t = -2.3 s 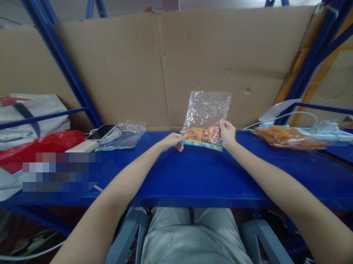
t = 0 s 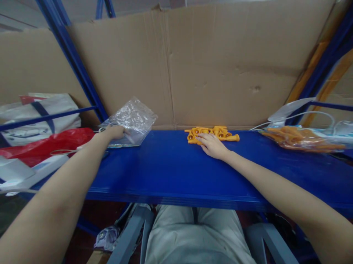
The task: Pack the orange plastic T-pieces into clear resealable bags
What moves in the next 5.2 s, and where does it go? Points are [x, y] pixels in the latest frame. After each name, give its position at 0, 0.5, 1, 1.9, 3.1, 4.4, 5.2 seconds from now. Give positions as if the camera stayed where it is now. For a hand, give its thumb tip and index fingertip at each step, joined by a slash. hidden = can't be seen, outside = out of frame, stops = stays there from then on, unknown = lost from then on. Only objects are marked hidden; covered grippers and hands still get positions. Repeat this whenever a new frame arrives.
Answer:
clear resealable bag with colorful header: [131, 122] [131, 131] stops
clear resealable bag with colorful header: [297, 137] [297, 137] [297, 137] [297, 137] [301, 136] [287, 132] [204, 134]
bunch of orange plastic T-pieces: [290, 136] [290, 136] [290, 136] [290, 136] [294, 135] [282, 130] [202, 135]
left hand: [123, 134]/[128, 135] [146, 137]/[138, 137] [142, 143]/[148, 140] [148, 139]/[146, 138] [154, 133]/[157, 134] [154, 134]/[158, 134] [189, 144]/[190, 132]
right hand: [201, 144]/[194, 138] [202, 145]/[196, 140] [202, 145]/[196, 141] [204, 142]/[200, 140] [284, 132]/[274, 127] [257, 121]/[250, 123] [211, 133]/[214, 137]

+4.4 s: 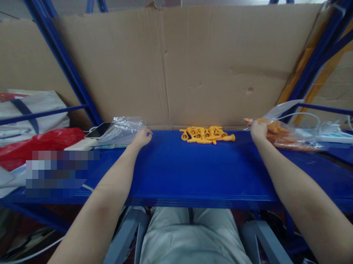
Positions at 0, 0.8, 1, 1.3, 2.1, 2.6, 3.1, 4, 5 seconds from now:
clear resealable bag with colorful header: [279, 132] [199, 134] [202, 132] [202, 131] [206, 126] [203, 126] [210, 125] [207, 124] [203, 126]
bunch of orange plastic T-pieces: [274, 131] [198, 136] [202, 133] [203, 132] [205, 126] [203, 128] [209, 128] [206, 128] [203, 130]
left hand: [149, 134]/[153, 134] [185, 144]/[185, 132] [188, 145]/[187, 134] [186, 142]/[188, 133] [188, 128]/[187, 131] [189, 121]/[188, 126] [199, 121]/[199, 125] [198, 125]/[196, 121] [197, 125]/[197, 125]
right hand: [251, 121]/[243, 123] [207, 133]/[210, 137] [214, 127]/[213, 126] [214, 129]/[211, 127] [222, 115]/[220, 116] [214, 121]/[214, 124] [220, 112]/[222, 119] [212, 121]/[213, 118] [207, 126]/[208, 120]

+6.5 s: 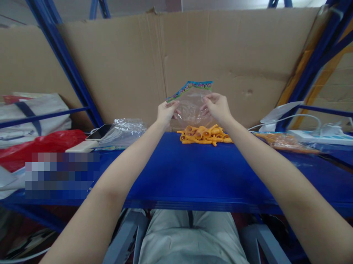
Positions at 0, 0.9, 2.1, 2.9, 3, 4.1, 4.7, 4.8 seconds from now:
clear resealable bag with colorful header: [192, 103] [193, 133] [192, 138] [194, 148] [189, 150] [199, 121] [203, 121] [203, 123]
left hand: [181, 100]/[178, 102] [185, 131]/[181, 134] [177, 127]/[179, 135] [179, 128]/[182, 132] [178, 126]/[180, 132] [186, 132]/[190, 139] [189, 134]/[191, 144] [188, 133]/[191, 142]
right hand: [200, 94]/[201, 97] [204, 135]/[204, 125] [206, 129]/[206, 133] [208, 130]/[207, 133] [205, 132]/[203, 135] [218, 126]/[216, 127] [225, 125]/[217, 126] [224, 126]/[216, 126]

